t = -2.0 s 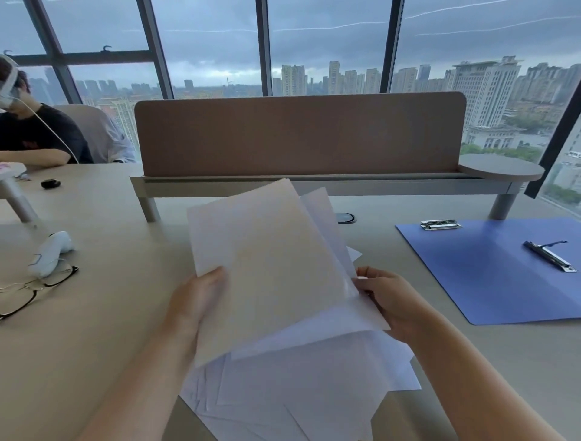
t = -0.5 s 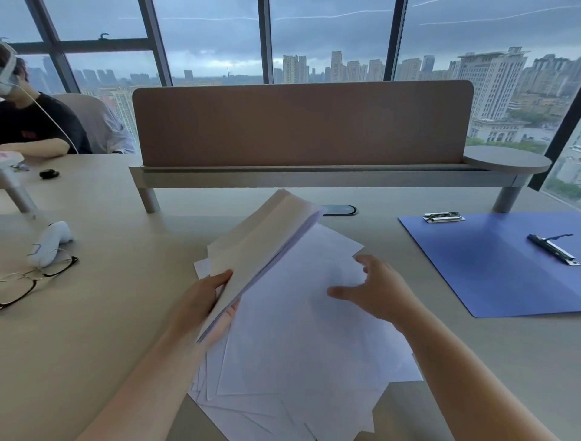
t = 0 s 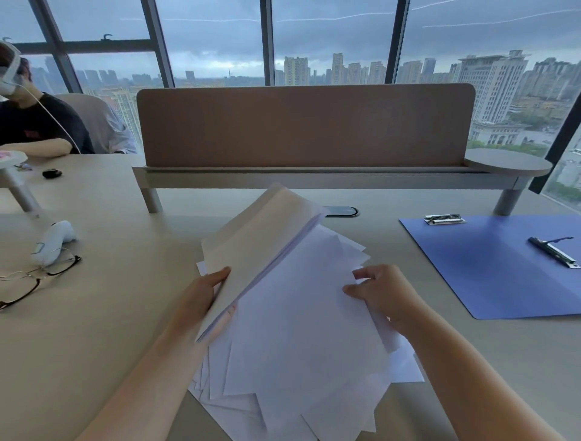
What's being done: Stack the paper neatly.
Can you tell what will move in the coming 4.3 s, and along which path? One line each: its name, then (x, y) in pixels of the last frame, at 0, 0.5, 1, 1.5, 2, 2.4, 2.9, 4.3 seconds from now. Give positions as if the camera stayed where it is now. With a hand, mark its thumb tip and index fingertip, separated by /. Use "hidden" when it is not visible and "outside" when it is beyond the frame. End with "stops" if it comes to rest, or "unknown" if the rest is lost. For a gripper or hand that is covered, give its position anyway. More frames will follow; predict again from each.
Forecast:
stack of white paper: (259, 247) (259, 247) (289, 277) (288, 279) (259, 250) (263, 253) (265, 253) (230, 250)
white paper sheet: (309, 327) (327, 299) hidden hidden hidden hidden hidden hidden
left hand: (232, 272)/(235, 273) (229, 266)/(238, 268) (243, 266)/(250, 258) (239, 266)/(234, 250) (229, 268)/(239, 279) (228, 267)/(239, 280) (229, 266)/(237, 272) (223, 272)/(229, 267)
right hand: (344, 293)/(347, 283) (365, 261)/(361, 270) (359, 261)/(347, 260) (349, 262)/(339, 263) (343, 266)/(353, 261) (335, 277)/(344, 270) (335, 266)/(339, 252) (353, 263)/(359, 257)

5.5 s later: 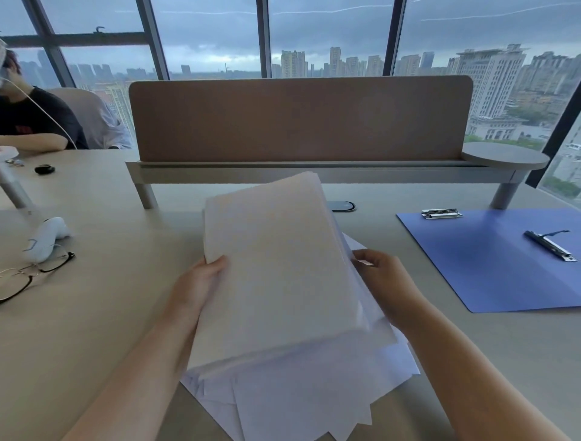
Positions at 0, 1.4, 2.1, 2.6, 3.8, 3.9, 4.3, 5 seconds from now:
stack of white paper: (277, 271) (296, 204) (293, 217) (226, 232) (249, 236) (253, 237) (266, 244) (288, 279)
white paper sheet: hidden hidden hidden (289, 259) (297, 261) (297, 264) (320, 236) hidden
left hand: (227, 262)/(238, 259) (236, 184)/(221, 162) (252, 242)/(262, 242) (233, 255)/(229, 261) (231, 259)/(243, 264) (236, 260)/(246, 262) (232, 256)/(241, 254) (251, 272)/(257, 271)
right hand: (349, 264)/(339, 264) (345, 203)/(341, 198) (341, 246)/(330, 263) (360, 251)/(363, 263) (327, 263)/(327, 275) (324, 255)/(328, 267) (329, 255)/(330, 259) (341, 255)/(323, 248)

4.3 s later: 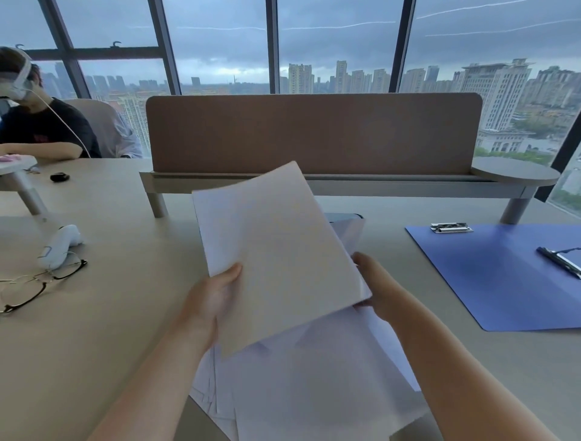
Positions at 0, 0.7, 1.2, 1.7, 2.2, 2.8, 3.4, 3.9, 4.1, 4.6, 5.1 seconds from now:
stack of white paper: (277, 256) (299, 292) (276, 277) (293, 284) (299, 271) (299, 236) (231, 237) (234, 241) (233, 239) (220, 233) (243, 232)
white paper sheet: (322, 377) (322, 377) (322, 395) hidden hidden hidden hidden hidden hidden hidden hidden
white paper sheet: hidden hidden hidden hidden hidden hidden (288, 314) (288, 314) (294, 313) (293, 315) (324, 310)
left hand: (243, 268)/(252, 266) (262, 285)/(268, 284) (248, 277)/(226, 245) (250, 278)/(255, 270) (250, 261)/(257, 255) (262, 266)/(270, 260) (227, 278)/(237, 262) (228, 283)/(243, 265) (228, 285)/(244, 265) (215, 276)/(232, 258) (235, 262)/(241, 267)
right hand: (340, 269)/(340, 273) (352, 269)/(334, 262) (354, 314)/(333, 308) (358, 284)/(351, 255) (361, 244)/(342, 257) (337, 268)/(329, 272) (345, 264)/(351, 255) (300, 324)/(314, 283) (284, 314)/(292, 270) (290, 294)/(308, 272) (361, 280)/(350, 282)

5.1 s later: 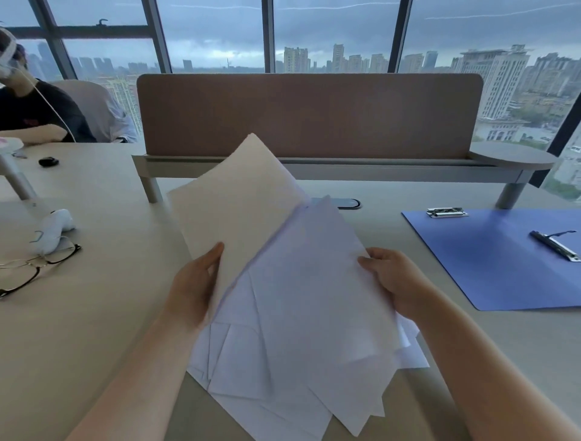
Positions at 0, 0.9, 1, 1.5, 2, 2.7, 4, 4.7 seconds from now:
stack of white paper: (241, 214) (280, 241) (260, 225) (248, 222) (250, 229) (262, 235) (268, 234) (280, 253)
white paper sheet: hidden (333, 354) (337, 336) (338, 329) (336, 322) hidden hidden hidden
white paper sheet: hidden hidden hidden hidden hidden (318, 351) (322, 331) (342, 309)
left hand: (233, 243)/(239, 249) (247, 252)/(227, 224) (245, 249)/(228, 233) (225, 266)/(232, 247) (233, 254)/(239, 250) (244, 258)/(247, 255) (247, 258)/(246, 250) (237, 250)/(243, 244)
right hand: (358, 262)/(348, 264) (353, 251)/(347, 248) (342, 268)/(363, 250) (335, 310)/(369, 274) (348, 280)/(376, 281) (318, 256)/(324, 256) (345, 296)/(363, 274) (355, 265)/(342, 258)

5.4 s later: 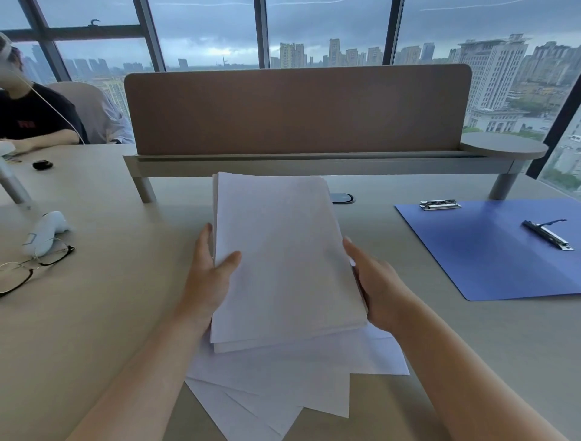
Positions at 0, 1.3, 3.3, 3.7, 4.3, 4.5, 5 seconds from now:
stack of white paper: (281, 259) (234, 224) hidden (238, 228) hidden hidden hidden
white paper sheet: (290, 373) (275, 321) hidden hidden hidden hidden hidden
white paper sheet: hidden hidden (274, 288) (276, 299) (284, 292) (287, 293) (309, 291)
left hand: (240, 251)/(221, 225) (221, 258)/(223, 251) unknown
right hand: (337, 247)/(324, 255) (338, 257)/(337, 264) (333, 343)/(313, 277) (293, 288)/(308, 260) (274, 269)/(299, 239) (277, 271)/(306, 243) (316, 240)/(320, 241)

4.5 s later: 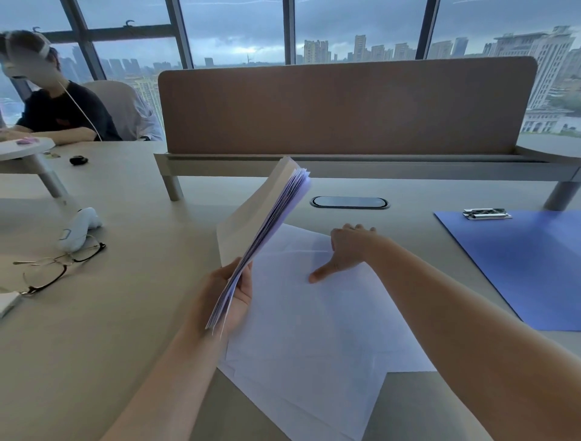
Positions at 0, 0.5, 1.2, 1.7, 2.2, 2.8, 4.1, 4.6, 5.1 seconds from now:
stack of white paper: hidden hidden (300, 266) (305, 268) (271, 232) (290, 245) (264, 230) (269, 230) (263, 228)
white paper sheet: (318, 305) (342, 304) (382, 290) hidden hidden hidden hidden hidden hidden
white paper sheet: hidden hidden (321, 395) (321, 395) (321, 395) (328, 341) hidden hidden hidden
white paper sheet: hidden hidden (437, 365) (437, 365) (437, 365) (437, 365) (437, 365) (376, 328) (362, 327)
right hand: (309, 281)/(339, 251) (351, 249)/(355, 250) (376, 265)/(367, 264) (374, 259)/(357, 258) (408, 231)/(400, 251) (371, 284)/(352, 268) (358, 267)/(369, 254) (320, 331)/(328, 265) (318, 305)/(342, 263)

